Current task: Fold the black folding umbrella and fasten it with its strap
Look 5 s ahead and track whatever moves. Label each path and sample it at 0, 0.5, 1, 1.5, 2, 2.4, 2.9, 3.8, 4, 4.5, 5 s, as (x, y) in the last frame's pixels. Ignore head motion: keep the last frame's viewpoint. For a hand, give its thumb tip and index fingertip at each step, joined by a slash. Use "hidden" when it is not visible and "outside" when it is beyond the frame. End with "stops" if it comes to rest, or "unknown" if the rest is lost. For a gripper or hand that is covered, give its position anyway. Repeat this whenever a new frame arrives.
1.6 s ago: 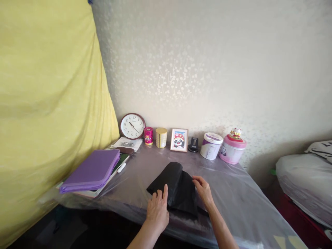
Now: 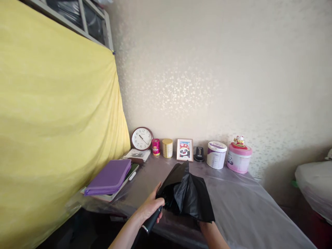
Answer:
left hand: (164, 202)/(161, 185) (169, 211)/(164, 192) (169, 212)/(166, 192) (169, 214)/(166, 191) (169, 216)/(167, 192) (169, 217)/(168, 198) (166, 207)/(167, 197) (169, 229)/(175, 196) (168, 229)/(175, 196) (167, 227)/(174, 196) (165, 224)/(173, 195)

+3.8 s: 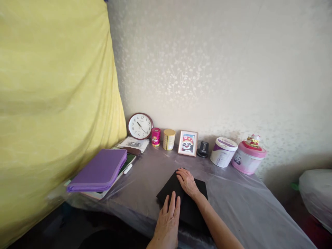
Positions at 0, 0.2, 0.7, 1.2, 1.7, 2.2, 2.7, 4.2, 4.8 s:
left hand: (170, 238)/(178, 198) (169, 238)/(178, 198) (168, 235)/(177, 198) (166, 233)/(177, 197) (166, 233)/(176, 197) (168, 234)/(175, 197) (170, 229)/(173, 200) (173, 224)/(176, 196) (173, 223)/(175, 196)
right hand: (178, 175)/(175, 173) (179, 170)/(176, 169) (176, 178)/(172, 179) (209, 185)/(207, 186) (202, 195)/(202, 198) (195, 183)/(194, 186) (177, 172)/(176, 174) (178, 178)/(174, 175) (176, 180)/(171, 180)

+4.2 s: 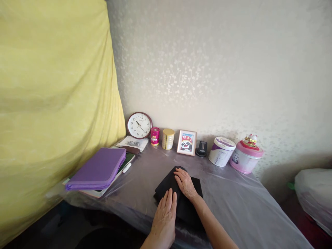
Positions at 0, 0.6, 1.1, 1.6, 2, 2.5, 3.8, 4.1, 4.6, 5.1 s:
left hand: (171, 222)/(175, 194) (171, 221)/(174, 194) (166, 227)/(173, 194) (165, 225)/(172, 193) (165, 225)/(171, 193) (165, 225)/(169, 194) (171, 208)/(173, 191) (168, 209)/(171, 191) stops
right hand: (176, 176)/(173, 173) (174, 179)/(170, 178) (197, 174)/(197, 172) (198, 192)/(200, 191) (196, 189)/(195, 195) (181, 172)/(179, 176) (164, 179)/(160, 179) (167, 183)/(162, 183) (171, 168)/(168, 169) (171, 174)/(167, 174)

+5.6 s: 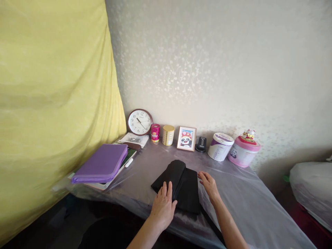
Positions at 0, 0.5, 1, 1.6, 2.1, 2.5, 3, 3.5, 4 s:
left hand: (173, 201)/(170, 182) (168, 209)/(170, 182) (167, 209)/(170, 182) (167, 208)/(169, 182) (166, 210)/(168, 182) (166, 210)/(168, 183) (167, 211)/(166, 188) (173, 194)/(165, 188) (170, 192)/(172, 183)
right hand: (199, 172)/(197, 172) (193, 181)/(192, 183) (194, 183)/(193, 185) (196, 181)/(194, 186) (191, 175)/(192, 182) (181, 163)/(182, 168) (171, 164)/(171, 164) (169, 166)/(169, 164) (165, 169)/(163, 173)

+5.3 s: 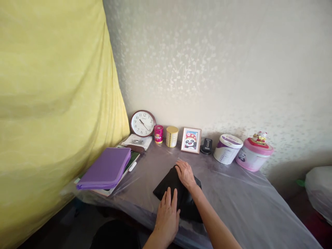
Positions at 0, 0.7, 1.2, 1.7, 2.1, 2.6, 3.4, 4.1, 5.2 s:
left hand: (175, 210)/(176, 190) (177, 213)/(175, 190) (169, 217)/(174, 189) (170, 217)/(174, 189) (169, 218)/(174, 189) (172, 218)/(172, 194) (170, 216)/(168, 198) (174, 207)/(176, 189) (177, 207)/(174, 188)
right hand: (177, 168)/(174, 165) (207, 181)/(204, 181) (201, 182)/(199, 183) (201, 181)/(198, 184) (194, 173)/(193, 178) (180, 166)/(180, 166) (174, 170)/(173, 171) (172, 178)/(168, 178) (177, 174)/(173, 171)

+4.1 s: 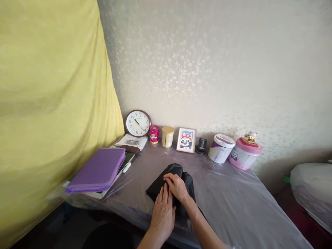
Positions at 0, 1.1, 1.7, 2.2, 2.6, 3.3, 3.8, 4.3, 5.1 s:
left hand: (170, 207)/(171, 189) (172, 206)/(170, 188) (170, 206)/(170, 187) (170, 204)/(170, 187) (169, 203)/(168, 187) (167, 205)/(167, 187) (166, 210)/(167, 192) (166, 209)/(168, 195) (167, 207)/(161, 195)
right hand: (168, 178)/(163, 178) (173, 173)/(168, 171) (199, 184)/(199, 182) (193, 182)/(191, 184) (191, 179)/(191, 187) (188, 172)/(189, 180) (177, 167)/(177, 166) (171, 170)/(174, 167) (168, 175)/(168, 169)

